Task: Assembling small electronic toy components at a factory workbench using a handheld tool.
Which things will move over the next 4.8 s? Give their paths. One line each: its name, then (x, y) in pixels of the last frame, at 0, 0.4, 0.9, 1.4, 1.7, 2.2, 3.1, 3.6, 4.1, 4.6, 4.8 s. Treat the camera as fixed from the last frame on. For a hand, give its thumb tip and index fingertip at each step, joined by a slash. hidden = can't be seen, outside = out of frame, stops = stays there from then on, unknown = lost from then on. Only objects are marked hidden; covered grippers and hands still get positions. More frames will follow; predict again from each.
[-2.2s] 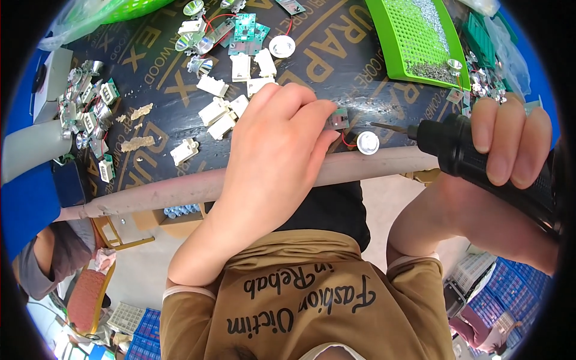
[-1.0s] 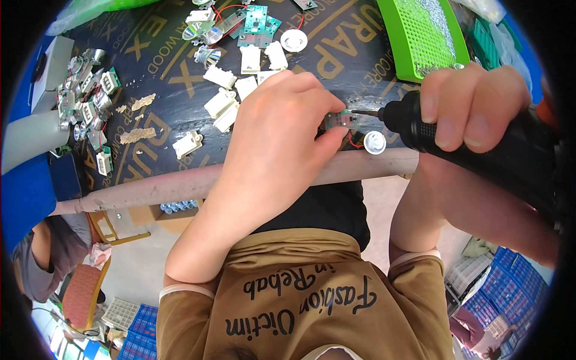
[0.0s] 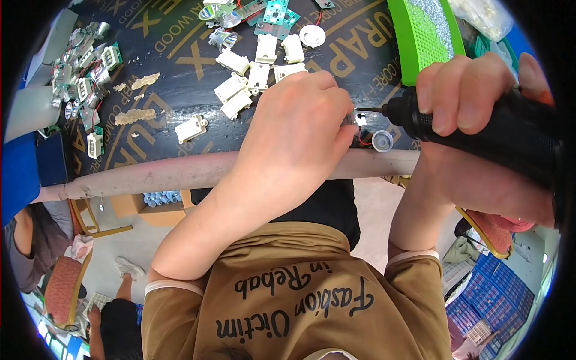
black and orange electric screwdriver: (481, 124) (490, 111) (494, 122) (496, 125) (496, 139) (489, 120) (521, 132) (520, 58) (516, 49) (542, 183) (524, 247)
left hand: (346, 129)/(339, 120) (348, 129)/(342, 119) (344, 123)/(342, 109) unknown
right hand: (532, 197)/(496, 92) (541, 195)/(503, 50) unknown

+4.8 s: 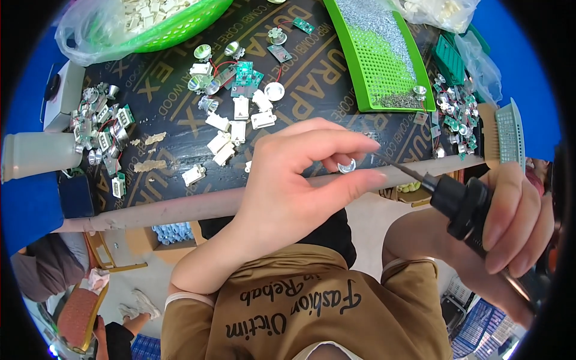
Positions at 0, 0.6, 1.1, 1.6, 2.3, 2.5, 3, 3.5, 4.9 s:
black and orange electric screwdriver: (491, 229) (462, 223) (309, 182) (251, 181) (226, 188) (191, 196) (257, 190) (479, 168) (452, 85)
circuit board assembly with wired LED reflector: (317, 149) (320, 150) (322, 150) (323, 148) (322, 148) (323, 149) (325, 151) (329, 151) (304, 163)
left hand: (361, 177)/(370, 147) (336, 171)/(348, 143) (309, 165)/(309, 143) (308, 164)/(309, 147) (304, 165)/(302, 163) (302, 166)/(301, 163) (311, 168)/(304, 162) (319, 167)/(322, 141) (279, 157)/(303, 135)
right hand: (507, 342)/(539, 262) (490, 340)/(523, 240) (473, 312)/(469, 124) (475, 311)/(422, 68) (459, 326)/(403, 76) (432, 345)/(377, 104) (466, 335)/(428, 120) (520, 240)/(507, 129) (298, 179)/(320, 126)

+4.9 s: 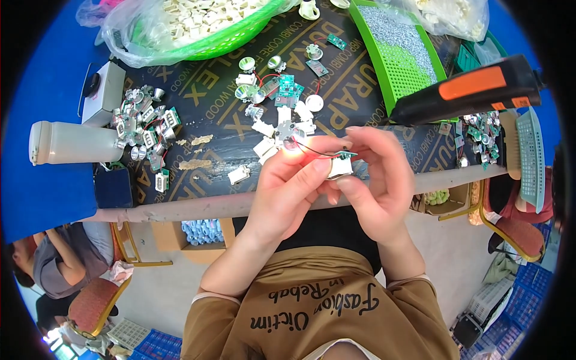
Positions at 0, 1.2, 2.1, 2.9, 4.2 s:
circuit board assembly with wired LED reflector: (340, 165) (339, 164) (114, 144) hidden hidden
white plastic battery housing: (239, 175) (239, 175) (239, 175) (235, 169) (312, 168)
green circuit board with wired LED reflector: (317, 67) (317, 67) (317, 67) (317, 67) (334, 169)
left hand: (320, 159)/(339, 140) (321, 162)/(338, 147) (119, 136)/(107, 114) (246, 176)/(238, 162) (316, 180)/(305, 116)
right hand: (335, 178)/(355, 132) (338, 175)/(347, 140) (247, 316)/(220, 314) (337, 155)/(331, 145) (348, 180)/(339, 156)

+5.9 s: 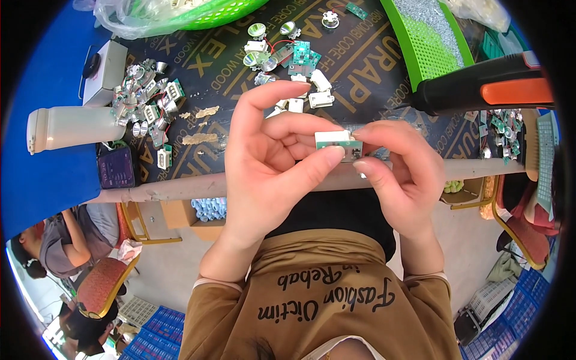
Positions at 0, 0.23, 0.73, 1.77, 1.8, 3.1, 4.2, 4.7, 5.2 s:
black and orange electric screwdriver: (481, 88) (481, 88) (481, 88) (481, 88) (481, 88) (502, 25) (482, 14) (521, 66) (507, 212)
white plastic battery housing: (332, 139) (333, 144) (336, 151) (343, 147) (343, 146) (401, 135) (401, 135) (401, 135) (396, 135)
green circuit board with wired LED reflector: (342, 150) (343, 153) (345, 161) (352, 155) (352, 154) (401, 143) (402, 144) (405, 142) (403, 138)
left hand: (335, 155)/(299, 87) (337, 161)/(294, 89) (341, 171)/(293, 92) (349, 163)/(307, 92) (350, 162)/(307, 92) (396, 142)/(379, 108) (399, 145)/(381, 107) (403, 145)/(383, 106) (400, 141)/(384, 104)
right hand: (359, 159)/(362, 136) (358, 167)/(361, 137) (360, 174)/(370, 133) (363, 171)/(384, 120) (362, 170)/(384, 120) unknown

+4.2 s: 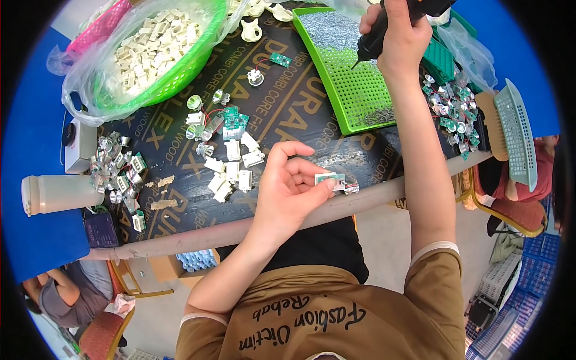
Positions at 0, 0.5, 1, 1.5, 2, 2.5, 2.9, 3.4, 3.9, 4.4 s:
black and orange electric screwdriver: (396, 20) (442, 61) (422, 233) (387, 224) (384, 225) (394, 226) (456, 168) (404, 17) (395, 20) (432, 43)
white plastic battery housing: (325, 177) (327, 176) (325, 176) (324, 177) (322, 177) (324, 179) (317, 174) (322, 178) (316, 165) (324, 167)
green circuit board with wired LED reflector: (332, 183) (335, 180) (333, 177) (331, 178) (329, 178) (331, 180) (324, 179) (328, 185) (319, 173) (329, 172)
left hand: (332, 183)/(310, 151) (335, 182)/(311, 150) (331, 180)/(311, 149) (334, 180)/(311, 151) (333, 181)/(308, 155) (333, 182)/(304, 161) (331, 182)/(312, 155) (334, 193)/(323, 166) (332, 179)/(330, 149) (336, 175)/(342, 154)
right hand: outside (521, 69)/(464, 22) (441, 358)/(503, 257) (466, 291)/(455, 257) (430, 359)/(427, 260) (431, 331)/(443, 240) (529, 287)/(532, 156) outside outside (523, 62)/(450, 7)

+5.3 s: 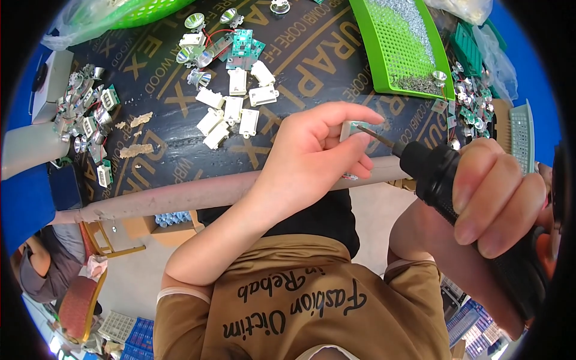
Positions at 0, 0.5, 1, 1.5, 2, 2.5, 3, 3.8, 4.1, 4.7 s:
black and orange electric screwdriver: (477, 214) (471, 212) (457, 216) (468, 217) (506, 137) (501, 102) stops
white plastic battery housing: (350, 130) (347, 131) (344, 133) (347, 132) (250, 116) (129, 126) (266, 139) (272, 158) (272, 152) (129, 143)
green circuit board with wired LED reflector: (359, 130) (356, 131) (354, 132) (357, 131) (257, 127) (132, 143) (269, 159) (276, 175) (276, 170) (134, 158)
left hand: (364, 141)/(378, 119) (360, 143)/(374, 121) (353, 144)/(372, 123) (358, 140)/(375, 122) (265, 137)/(270, 92) (129, 156)/(121, 99) (271, 168)/(241, 119) (274, 179)/(241, 140) (276, 179)/(240, 135) (126, 165)/(107, 117)
right hand: outside/(535, 289) (464, 351)/(527, 281) (445, 358)/(516, 284) outside/(537, 282) (529, 194)/(514, 96) (457, 202)/(474, 180) (287, 182)/(299, 130) (289, 182)/(295, 140) (288, 180)/(295, 137) (289, 172)/(291, 133)

